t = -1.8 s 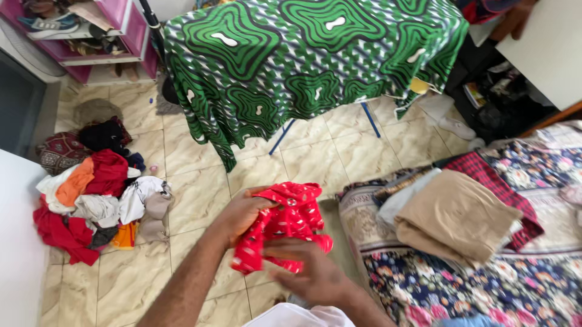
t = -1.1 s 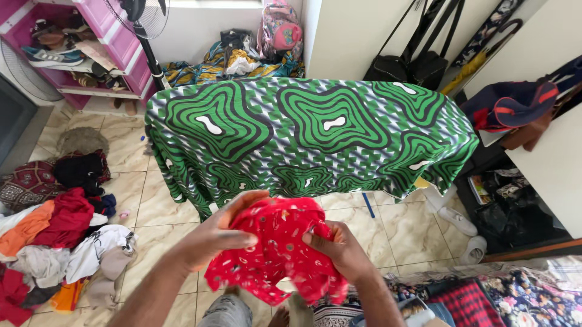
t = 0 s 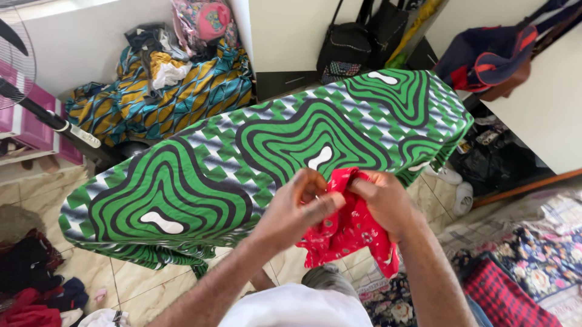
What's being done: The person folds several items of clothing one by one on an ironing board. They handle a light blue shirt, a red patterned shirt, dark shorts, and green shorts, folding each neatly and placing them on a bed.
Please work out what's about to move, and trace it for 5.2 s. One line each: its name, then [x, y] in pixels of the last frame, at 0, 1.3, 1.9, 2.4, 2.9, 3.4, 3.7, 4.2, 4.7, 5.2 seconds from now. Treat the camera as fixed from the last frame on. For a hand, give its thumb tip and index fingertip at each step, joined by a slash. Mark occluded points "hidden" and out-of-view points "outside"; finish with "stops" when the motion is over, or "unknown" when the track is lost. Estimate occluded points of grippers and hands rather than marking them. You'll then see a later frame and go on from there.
red patterned shirt: [350, 223] [312, 236] [319, 245] [302, 241] [336, 239] [392, 166] [295, 176] [304, 182] [289, 183] [289, 176]
left hand: [333, 202]/[325, 194] [300, 208]/[304, 207] [300, 215]/[304, 213] [290, 213]/[295, 206] [323, 222]/[326, 208] [326, 164]/[333, 156] [232, 182]/[238, 190] [241, 203]/[233, 213] [245, 230]/[246, 229] [291, 180]/[268, 152]
right hand: [347, 183]/[334, 184] [317, 206]/[317, 206] [319, 219]/[313, 208] [322, 207]/[322, 201] [389, 223]/[383, 213] [399, 74]/[414, 65] [285, 114]/[280, 96] [362, 180]/[376, 170] [355, 180]/[361, 170] [337, 131]/[340, 131]

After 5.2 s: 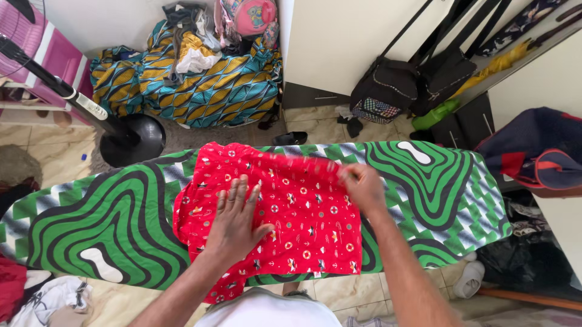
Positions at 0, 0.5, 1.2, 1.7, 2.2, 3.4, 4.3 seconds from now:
red patterned shirt: [273, 213] [268, 217] [261, 224] [259, 216] [262, 205] [251, 195] [251, 193]
left hand: [272, 222]/[253, 184] [266, 209]/[245, 174] [168, 291]/[174, 270] [180, 278]/[184, 269] [198, 219]/[188, 220] [216, 259]/[205, 221] [256, 239]/[265, 224]
right hand: [340, 171]/[345, 170] [289, 231]/[301, 190] [328, 293]/[323, 263] [345, 257]/[347, 251] [339, 232]/[339, 218] [315, 240]/[330, 206] [352, 231]/[358, 222]

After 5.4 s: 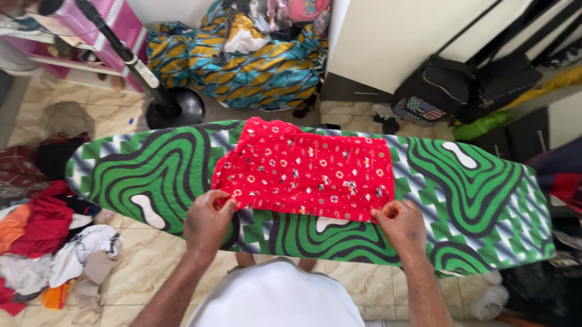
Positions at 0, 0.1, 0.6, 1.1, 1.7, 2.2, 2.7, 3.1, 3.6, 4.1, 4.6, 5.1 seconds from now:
red patterned shirt: [305, 173] [302, 172] [296, 176] [303, 177] [306, 186] [315, 189] [307, 188] [307, 186] [304, 183] [302, 181] [301, 182] [305, 174]
left hand: [234, 200]/[224, 195] [232, 199]/[224, 192] [230, 201]/[222, 192] [237, 198]/[226, 185] [273, 233]/[265, 209] [245, 205]/[233, 194] [237, 211]/[236, 207] [231, 212]/[232, 208] [227, 214]/[231, 207] [232, 210]/[228, 207] [233, 211]/[228, 207] [290, 219]/[278, 179]
right hand: [372, 211]/[385, 212] [370, 208]/[385, 196] [367, 219]/[372, 201] [378, 209]/[385, 210] [349, 217]/[357, 219] [264, 188]/[263, 160] [294, 201]/[283, 200] [286, 189]/[283, 185] [289, 179]/[287, 178] [268, 196]/[284, 189] [276, 208]/[288, 198] [324, 219]/[341, 181]

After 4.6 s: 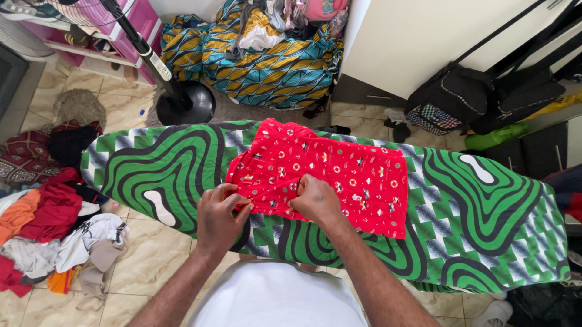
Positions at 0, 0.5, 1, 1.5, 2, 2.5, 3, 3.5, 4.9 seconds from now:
red patterned shirt: [320, 180] [325, 172] [344, 177] [344, 177] [337, 172] [338, 180] [331, 184] [326, 185] [347, 182]
left hand: [250, 206]/[245, 201] [307, 217]/[297, 176] [307, 193]/[309, 171] [313, 179]/[305, 161] [303, 113]/[294, 116] [281, 165]/[285, 156] [280, 175]/[287, 165] [319, 181]/[320, 151] [271, 167]/[280, 146]
right hand: [292, 205]/[305, 195] [342, 219]/[361, 182] [404, 208]/[413, 204] [413, 186]/[420, 177] [417, 155]/[417, 149] [414, 189]/[410, 174] [410, 192]/[405, 181] [317, 186]/[336, 156] [298, 185]/[299, 181]

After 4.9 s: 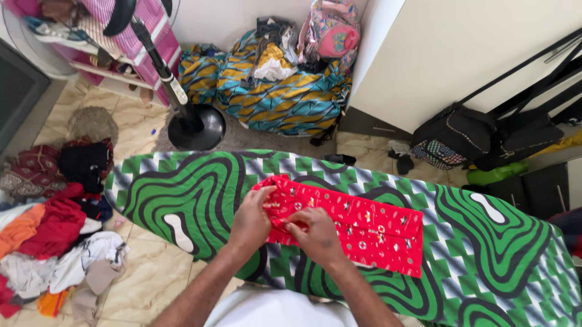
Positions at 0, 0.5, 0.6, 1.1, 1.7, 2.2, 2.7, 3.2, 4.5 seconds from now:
red patterned shirt: [338, 225] [334, 229] [332, 231] [324, 235] [331, 230] [325, 213] [362, 217] [324, 232] [346, 234]
left hand: [262, 209]/[272, 187] [279, 198]/[275, 188] [280, 198]/[275, 187] [290, 208]/[296, 186] [317, 227]/[323, 193] [386, 202]/[393, 188] [412, 195]/[430, 193] [297, 205]/[316, 206] [338, 179]/[333, 171]
right hand: [289, 227]/[290, 222] [327, 214]/[320, 210] [324, 206]/[317, 205] [301, 223]/[309, 208] [376, 258]/[405, 230] [393, 247]/[417, 246] [422, 244]/[433, 236] [310, 262]/[314, 243] [388, 209]/[379, 201]

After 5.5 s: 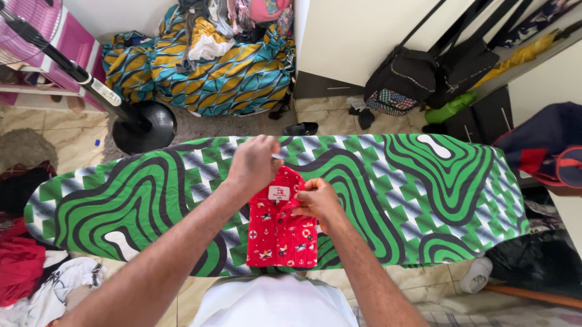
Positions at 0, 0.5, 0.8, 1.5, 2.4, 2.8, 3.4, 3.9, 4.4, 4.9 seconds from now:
red patterned shirt: [282, 221] [285, 223] [278, 221] [278, 220] [275, 218] [275, 220] [274, 209] [277, 214] [271, 209] [290, 216]
left hand: [284, 163]/[275, 154] [271, 177]/[272, 194] [261, 183]/[261, 182] [260, 210]/[245, 195] [258, 181]/[254, 173] [258, 189]/[253, 165] [267, 185]/[259, 175] [266, 197]/[237, 186] [263, 196]/[238, 186] [290, 200]/[293, 185]
right hand: [297, 196]/[303, 190] [299, 200]/[306, 195] [287, 191]/[295, 190] [274, 198]/[280, 195] [269, 189]/[271, 183] [278, 184]/[275, 174] [288, 183]/[290, 178] [299, 191]/[320, 180] [294, 188]/[311, 189] [325, 192]/[321, 189]

